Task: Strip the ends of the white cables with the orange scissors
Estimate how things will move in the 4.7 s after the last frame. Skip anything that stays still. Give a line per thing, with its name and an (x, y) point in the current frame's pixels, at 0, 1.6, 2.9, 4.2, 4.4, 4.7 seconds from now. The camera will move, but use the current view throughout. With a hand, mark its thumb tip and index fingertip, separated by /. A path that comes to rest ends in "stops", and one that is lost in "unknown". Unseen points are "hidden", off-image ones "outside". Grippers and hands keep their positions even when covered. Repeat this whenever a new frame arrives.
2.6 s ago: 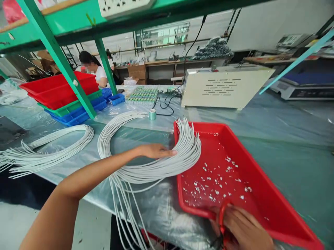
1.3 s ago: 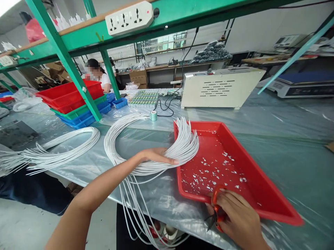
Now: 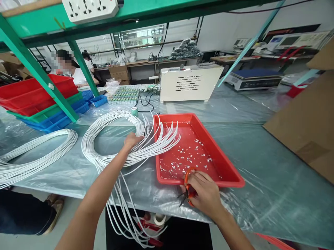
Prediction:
orange-handled scissors: (187, 190) (207, 193) (207, 190) (211, 147) (201, 144) (201, 152)
single white cable: hidden (155, 152) (181, 146) (186, 138) (180, 139) (180, 142)
right hand: (187, 182)/(187, 188) (205, 186)/(204, 187) (201, 185)/(203, 184) (202, 141)/(203, 145) (194, 138)/(197, 142) (192, 148)/(204, 154)

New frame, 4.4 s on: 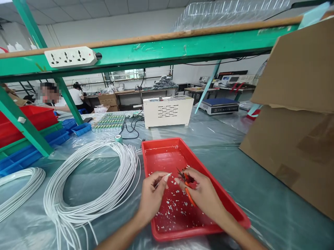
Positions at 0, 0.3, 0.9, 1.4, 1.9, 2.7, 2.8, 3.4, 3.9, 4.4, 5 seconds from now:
orange-handled scissors: (187, 185) (189, 195) (188, 197) (188, 198) (188, 200) (187, 202) (187, 202) (195, 195) (199, 195) (191, 203) (182, 210)
single white cable: (164, 178) (165, 181) (165, 187) (165, 189) (166, 189) (170, 188) (170, 188) (172, 187) (178, 188) (160, 180) (151, 169)
left hand: (168, 175)/(172, 176) (168, 179)/(172, 182) (173, 184)/(175, 186) (174, 187)/(175, 187) (174, 187)/(178, 192) (170, 191)/(175, 193) (169, 192)/(174, 191) (173, 185)/(180, 188) (176, 196)/(180, 192) (168, 180)/(173, 188) (160, 173)/(166, 185)
right hand: (179, 177)/(183, 181) (179, 190)/(192, 197) (177, 192)/(196, 202) (178, 191)/(196, 202) (177, 192)/(197, 203) (176, 194)/(197, 205) (175, 196)/(196, 206) (179, 190)/(179, 190) (181, 188)/(183, 187) (178, 199)/(177, 196) (182, 206)/(182, 237)

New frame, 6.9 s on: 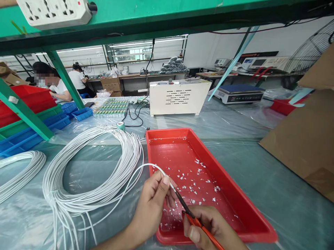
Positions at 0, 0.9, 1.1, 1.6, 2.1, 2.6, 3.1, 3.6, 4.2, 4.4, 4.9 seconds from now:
orange-handled scissors: (192, 218) (204, 207) (206, 208) (215, 207) (216, 202) (217, 201) (217, 198) (211, 199) (217, 206) (209, 205) (210, 215)
single white cable: (156, 167) (165, 179) (167, 180) (176, 184) (187, 189) (189, 190) (189, 190) (188, 187) (189, 188) (188, 188) (172, 181)
left hand: (171, 177)/(174, 193) (182, 186)/(183, 197) (184, 186)/(191, 199) (183, 185)/(194, 207) (183, 195)/(188, 188) (184, 196)/(188, 190) (184, 195)/(190, 190) (186, 191)/(190, 204) (179, 191)/(186, 185) (177, 188)/(184, 182) (185, 198)/(191, 190)
right hand: (185, 229)/(193, 237) (185, 199)/(189, 197) (186, 197)/(189, 197) (192, 193)/(196, 196) (191, 197)/(195, 193) (191, 196)/(196, 189) (194, 193)/(198, 190) (196, 189)/(196, 190) (205, 195)/(196, 187) (206, 201)/(195, 195) (211, 219)/(219, 222)

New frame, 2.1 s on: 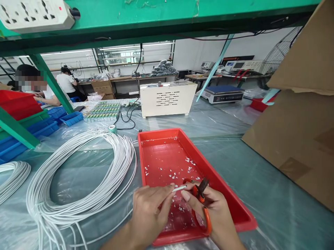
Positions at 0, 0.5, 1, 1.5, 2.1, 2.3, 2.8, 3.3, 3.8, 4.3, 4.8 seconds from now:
orange-handled scissors: (201, 199) (202, 198) (202, 194) (198, 196) (202, 202) (196, 202) (198, 211) (204, 203) (203, 190) (207, 200) (204, 191)
single white cable: (176, 189) (177, 189) (178, 189) (177, 186) (177, 188) (176, 187) (161, 182) (182, 201) (183, 194) (179, 190) (179, 191)
left hand: (172, 195)/(177, 188) (173, 195)/(177, 190) (173, 195)/(179, 189) (174, 190)/(179, 203) (168, 191)/(175, 185) (166, 189)/(173, 182) (174, 197)/(180, 189) (175, 200)/(181, 196) (177, 197)/(182, 208) (177, 194)/(182, 197) (170, 191)/(176, 186)
right hand: (178, 196)/(183, 192) (180, 195)/(184, 188) (182, 192)/(186, 189) (184, 188)/(184, 189) (192, 193)/(183, 186) (193, 198)/(183, 193) (199, 215)/(206, 218) (191, 212)/(197, 215) (188, 194)/(192, 200) (187, 192)/(187, 193) (186, 195)/(186, 192)

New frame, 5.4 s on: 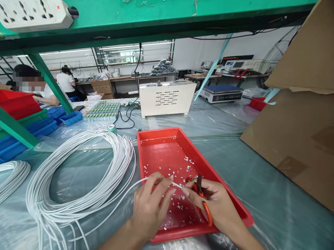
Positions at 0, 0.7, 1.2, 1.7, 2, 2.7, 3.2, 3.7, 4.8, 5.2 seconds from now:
orange-handled scissors: (201, 196) (187, 208) (183, 212) (184, 213) (183, 212) (195, 213) (195, 207) (196, 210) (194, 197) (190, 193)
single white cable: (174, 184) (148, 167) (147, 166) (148, 166) (148, 167) (150, 172) (156, 177) (158, 180) (160, 182) (156, 177)
left hand: (170, 192)/(173, 184) (160, 173)/(166, 183) (162, 175)/(169, 185) (163, 175)/(171, 186) (162, 174)/(170, 185) (163, 178)/(171, 190) (172, 186)/(181, 193) (178, 191)/(184, 194) (175, 191)/(180, 194) (170, 183)/(172, 187)
right hand: (182, 191)/(185, 195) (180, 222)/(175, 216) (185, 208)/(187, 245) (184, 209)/(188, 245) (181, 220)/(185, 238) (183, 229)/(188, 224) (181, 198)/(177, 197) (184, 201)/(185, 212) (180, 198)/(185, 202) (186, 190)/(194, 198)

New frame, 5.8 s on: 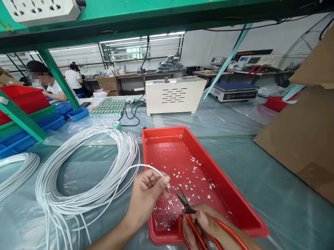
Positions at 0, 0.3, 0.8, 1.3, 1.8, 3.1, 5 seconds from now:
orange-handled scissors: (191, 214) (191, 216) (191, 217) (199, 215) (206, 212) (198, 217) hidden
single white cable: (151, 167) (152, 168) (151, 170) (151, 170) (158, 183) (161, 186) (153, 169)
left hand: (171, 176)/(168, 183) (173, 179)/(170, 183) (173, 179)/(170, 183) (170, 177)/(168, 187) (180, 189)/(178, 194) (183, 191)/(181, 198) (168, 176)/(173, 182)

